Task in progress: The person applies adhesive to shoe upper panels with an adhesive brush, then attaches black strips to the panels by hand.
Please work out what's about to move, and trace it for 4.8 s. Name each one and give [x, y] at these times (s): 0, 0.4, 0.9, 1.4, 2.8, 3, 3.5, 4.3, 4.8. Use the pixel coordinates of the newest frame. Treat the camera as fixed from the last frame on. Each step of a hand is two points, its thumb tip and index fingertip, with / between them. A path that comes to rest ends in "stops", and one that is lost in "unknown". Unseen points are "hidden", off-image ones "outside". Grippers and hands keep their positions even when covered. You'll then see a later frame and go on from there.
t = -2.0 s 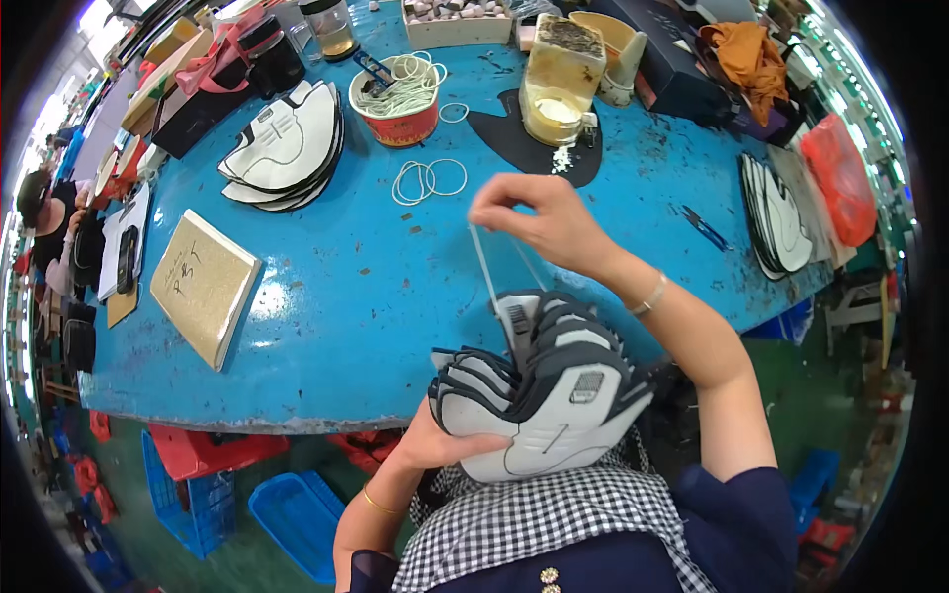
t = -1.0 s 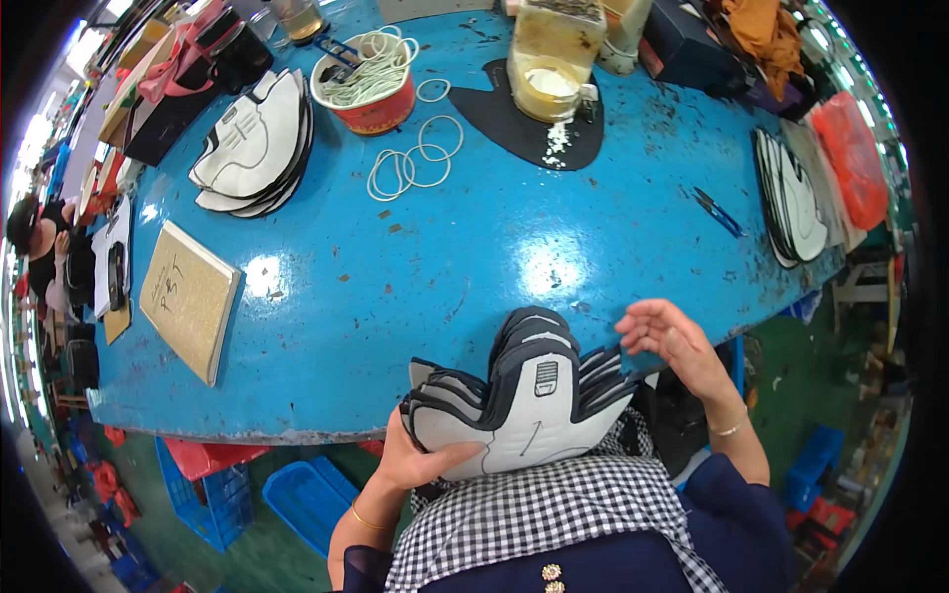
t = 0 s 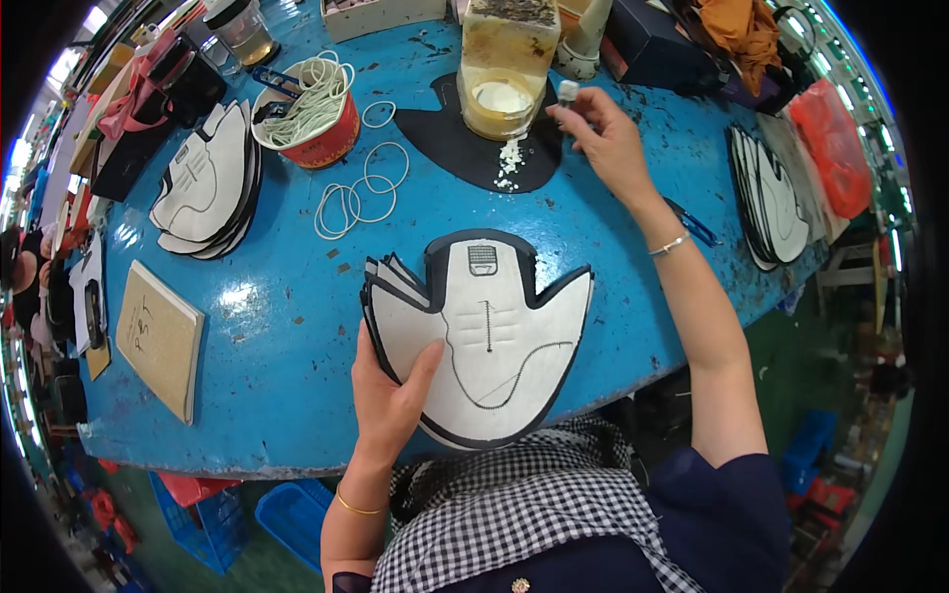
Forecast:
stack of white shoe upper panels: [482, 338] [455, 344] stops
metal clip adhesive brush: [568, 95] [516, 73] [507, 83] [505, 197] [557, 288] [530, 310] [475, 288] [506, 96] [491, 262]
white shoe upper panel: [486, 341] [489, 333] [489, 333] [489, 333] [386, 382] [308, 369] [309, 362] [309, 362] hidden
white shoe upper panel: hidden hidden hidden hidden [490, 340] [490, 340] [490, 340] [395, 374] [295, 352]
left hand: [437, 346]/[403, 311] [483, 412]/[475, 367] [517, 452]/[529, 413] [511, 445]/[513, 411] [414, 462]/[420, 449] [352, 435]/[324, 418] [495, 447]/[501, 411] [404, 468]/[427, 448] [489, 457]/[498, 427]
right hand: [555, 112]/[559, 109] [533, 73]/[524, 63] [517, 82]/[523, 71] [538, 181]/[537, 163] [595, 268]/[594, 243] [555, 303]/[560, 274] [498, 296]/[503, 270] [519, 82]/[530, 72] [526, 249]/[526, 229]

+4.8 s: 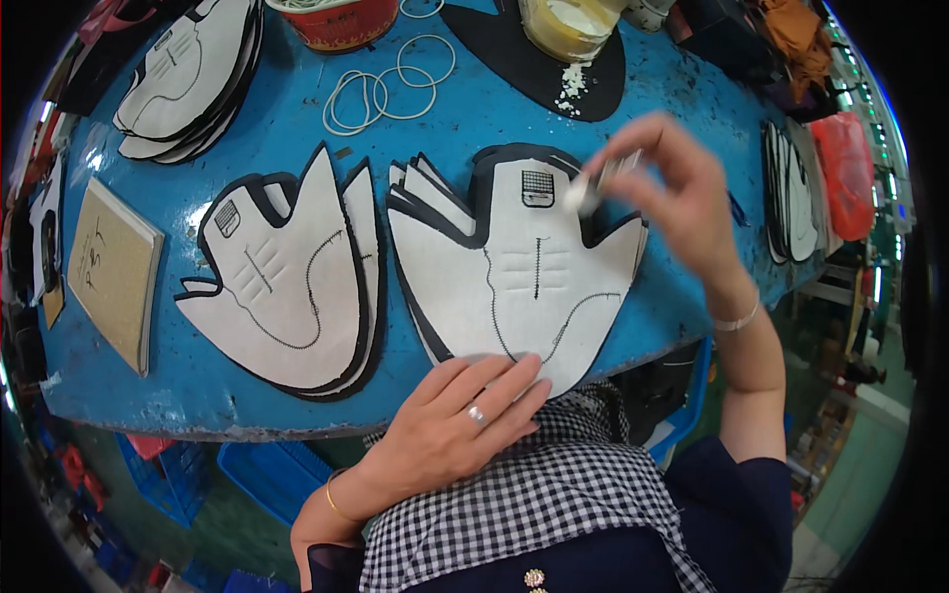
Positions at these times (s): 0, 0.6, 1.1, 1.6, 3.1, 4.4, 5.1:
metal clip adhesive brush: [596, 181] [551, 300] [600, 248] [550, 225] [549, 281] [555, 250] [615, 48]
white shoe upper panel: [526, 282] [526, 282] [284, 291] [279, 281] hidden hidden hidden
white shoe upper panel: hidden hidden hidden hidden hidden [518, 277] [518, 297]
left hand: [516, 420]/[536, 386] [521, 396]/[548, 363] [325, 397]/[331, 371] [515, 413]/[529, 382] [476, 433]/[471, 377] [503, 415]/[517, 376] [509, 418]/[546, 394]
right hand: [605, 178]/[604, 156] [559, 295]/[568, 273] [606, 253]/[615, 224] [550, 240]/[566, 218] [556, 279]/[562, 253] [554, 263]/[567, 239] [623, 54]/[627, 46]

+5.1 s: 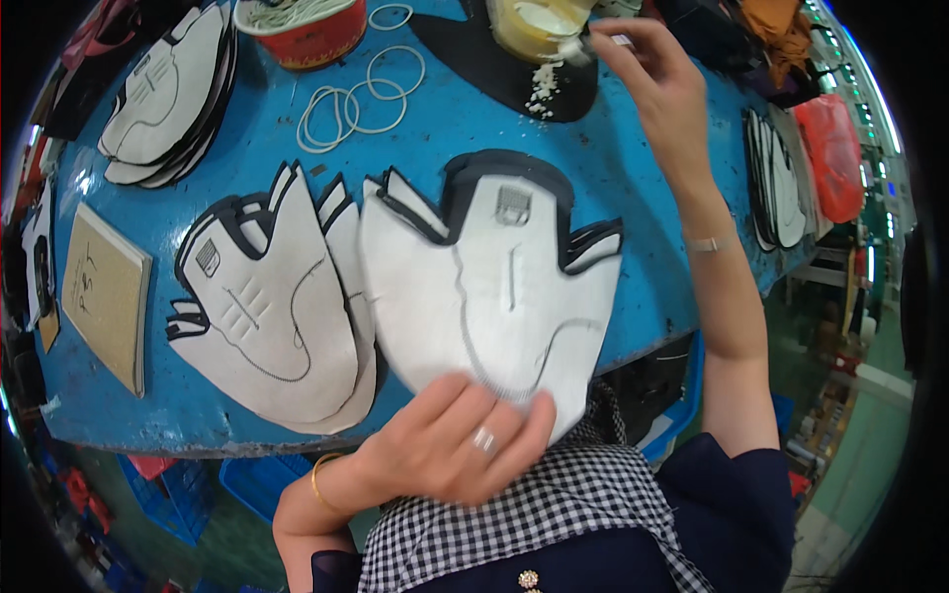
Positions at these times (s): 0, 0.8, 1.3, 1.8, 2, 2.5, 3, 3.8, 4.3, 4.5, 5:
metal clip adhesive brush: [587, 46] [558, 212] [526, 267] [620, 221] [551, 273] [525, 273] [577, 19] [525, 281] [521, 307] [599, 233] [540, 270]
white shoe upper panel: [497, 304] [285, 296] [285, 296] [285, 296] hidden hidden hidden hidden hidden hidden hidden
white shoe upper panel: hidden [494, 291] [494, 291] [353, 367] [275, 289] [275, 289] [275, 289] hidden hidden hidden hidden
white shoe upper panel: hidden hidden hidden [491, 288] [491, 288] [491, 288] [500, 308] [260, 286] [260, 286] [260, 286] hidden
white shoe upper panel: hidden hidden hidden hidden hidden hidden hidden [483, 287] [483, 287] [487, 304] [276, 288]
left hand: [495, 424]/[531, 400] [495, 414]/[509, 377] [490, 401]/[516, 366] [377, 457]/[405, 445] [392, 419]/[394, 379] [496, 422]/[508, 383] [496, 432]/[531, 405] [484, 409]/[499, 377] [493, 389]/[515, 356] [498, 404]/[523, 368] [428, 411]/[434, 367]
right hand: [595, 51]/[599, 42] [565, 209]/[568, 190] [532, 283]/[543, 263] [625, 228]/[633, 203] [560, 279]/[570, 254] [526, 283]/[533, 266] [584, 18]/[593, 14] [532, 284]/[540, 260] [526, 305]/[539, 284] [595, 247]/[608, 222] [538, 285]/[546, 262]

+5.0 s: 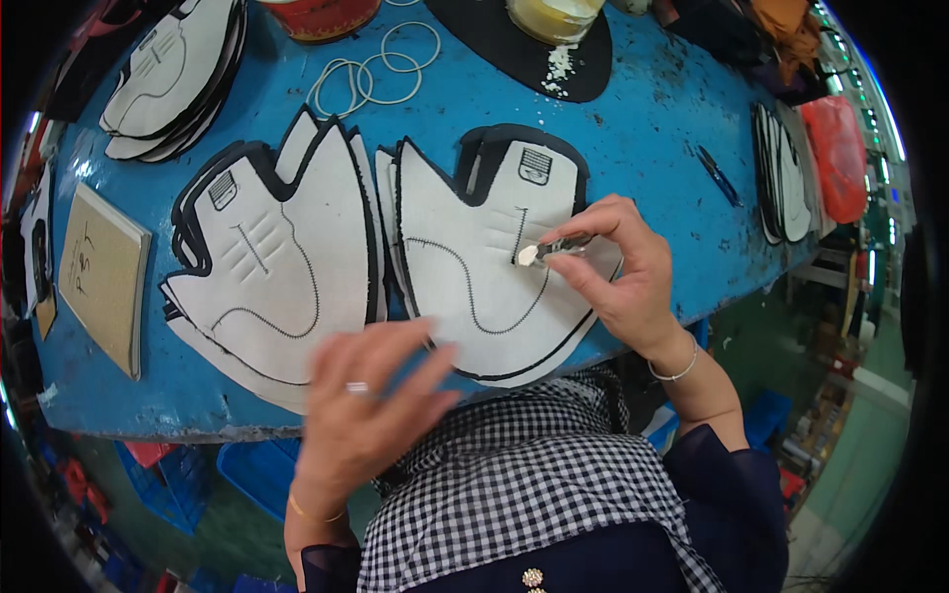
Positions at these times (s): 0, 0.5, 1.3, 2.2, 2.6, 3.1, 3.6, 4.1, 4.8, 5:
metal clip adhesive brush: [549, 248] [527, 241] outside [537, 220] [557, 234] [584, 210] [540, 185] [603, 40] outside [587, 2]
white shoe upper panel: [501, 259] [501, 259] [255, 246] [263, 254] [263, 254] hidden hidden hidden hidden hidden
white shoe upper panel: hidden hidden [503, 264] [503, 264] [499, 265] [290, 274] [283, 278] [283, 278] hidden hidden
white shoe upper panel: hidden hidden hidden hidden hidden [508, 256] [508, 256] [508, 254] [281, 275] [281, 275]
left hand: [432, 394]/[439, 347] [485, 386]/[500, 346] [336, 376]/[318, 333] [509, 383]/[523, 344] [513, 358]/[534, 325] [345, 397]/[336, 371] [483, 383]/[500, 344] [491, 353]/[509, 312] [508, 387]/[524, 343] [498, 383]/[524, 347]
right hand: [546, 263]/[555, 239] [529, 252]/[542, 231] outside [538, 230]/[548, 204] [560, 247]/[572, 224] [587, 211]/[593, 190] [536, 202]/[555, 180] [612, 42]/[605, 28] outside [601, 2]/[607, 2]

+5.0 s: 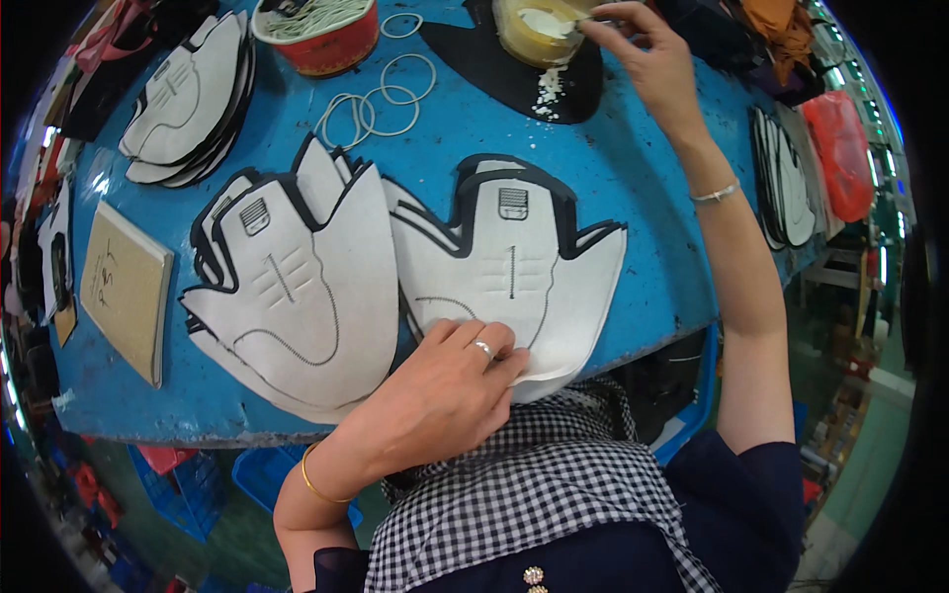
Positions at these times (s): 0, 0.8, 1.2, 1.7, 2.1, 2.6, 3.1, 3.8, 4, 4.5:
metal clip adhesive brush: [581, 24] [642, 150] [552, 271] [534, 284] [626, 198] [537, 255] [508, 249] [596, 36] [586, 50] [597, 49]
white shoe upper panel: [510, 288] [461, 360] [296, 288] [296, 288] [296, 288] hidden hidden hidden hidden hidden
white shoe upper panel: hidden [506, 287] [506, 287] [506, 287] [506, 323] [282, 288] stops
white shoe upper panel: hidden hidden hidden hidden [489, 273] [489, 273] [489, 273] [546, 363] [486, 349] [461, 355]
left hand: [501, 392]/[525, 358] [469, 425]/[499, 424] [473, 421]/[480, 367] [505, 401]/[522, 368] [509, 417]/[537, 389] [444, 410]/[448, 369] [471, 387]/[490, 355] [483, 405]/[504, 365] [448, 386]/[444, 342] [397, 345]/[433, 312]
right hand: [594, 23]/[600, 22] [675, 145]/[652, 137] [555, 275]/[559, 254] [544, 286]/[551, 266] [643, 189]/[635, 176] [537, 258]/[548, 233] [509, 259]/[523, 239] [618, 54]/[608, 47] [583, 69]/[594, 67] [568, 249]/[570, 229]

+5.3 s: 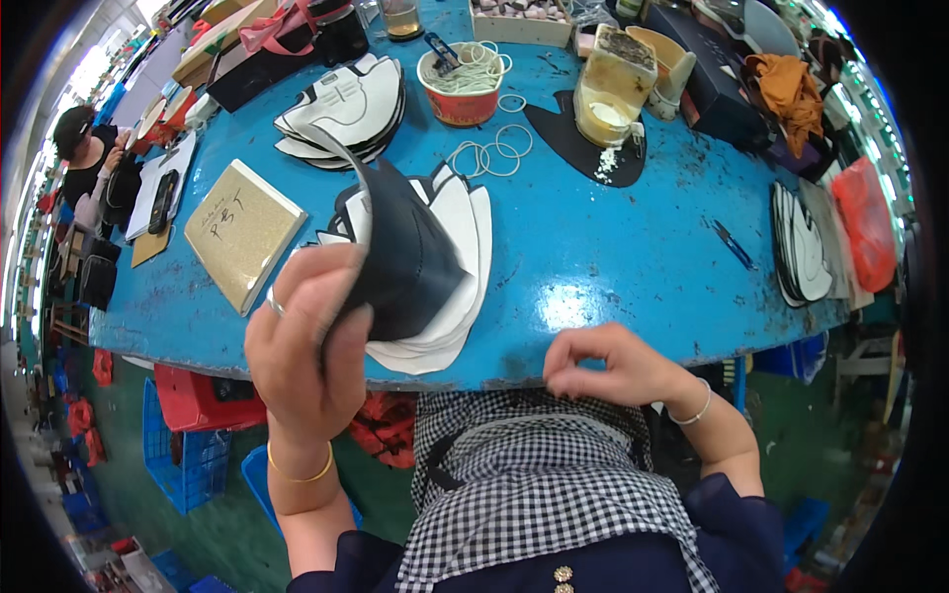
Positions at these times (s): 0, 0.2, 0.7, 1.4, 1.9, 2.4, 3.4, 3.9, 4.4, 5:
stack of white shoe upper panels: [437, 304] [437, 304] [385, 275] [387, 280] [531, 309] [751, 202] stops
banded bundle of shoe upper panels: hidden hidden hidden hidden hidden hidden [633, 425] [637, 419] [699, 438] [597, 361]
white shoe upper panel: [393, 249] [402, 253] [383, 276] [379, 276] [509, 324] [749, 199] stops
left hand: [372, 305]/[378, 258] [418, 343]/[424, 300] [305, 324]/[313, 299] [348, 305]/[353, 270] [474, 364]/[459, 314] [582, 369]/[597, 321] [554, 356]/[570, 327] [554, 353]/[567, 344] [579, 372]/[595, 339] [550, 406]/[552, 356]
right hand: [553, 392]/[551, 386] [537, 293]/[522, 282] [459, 282]/[476, 225] [469, 290]/[489, 225] [589, 377]/[551, 307] [758, 232]/[746, 213] [682, 439]/[679, 432] [628, 437]/[652, 414] [742, 449]/[737, 424] [616, 482]/[622, 475]

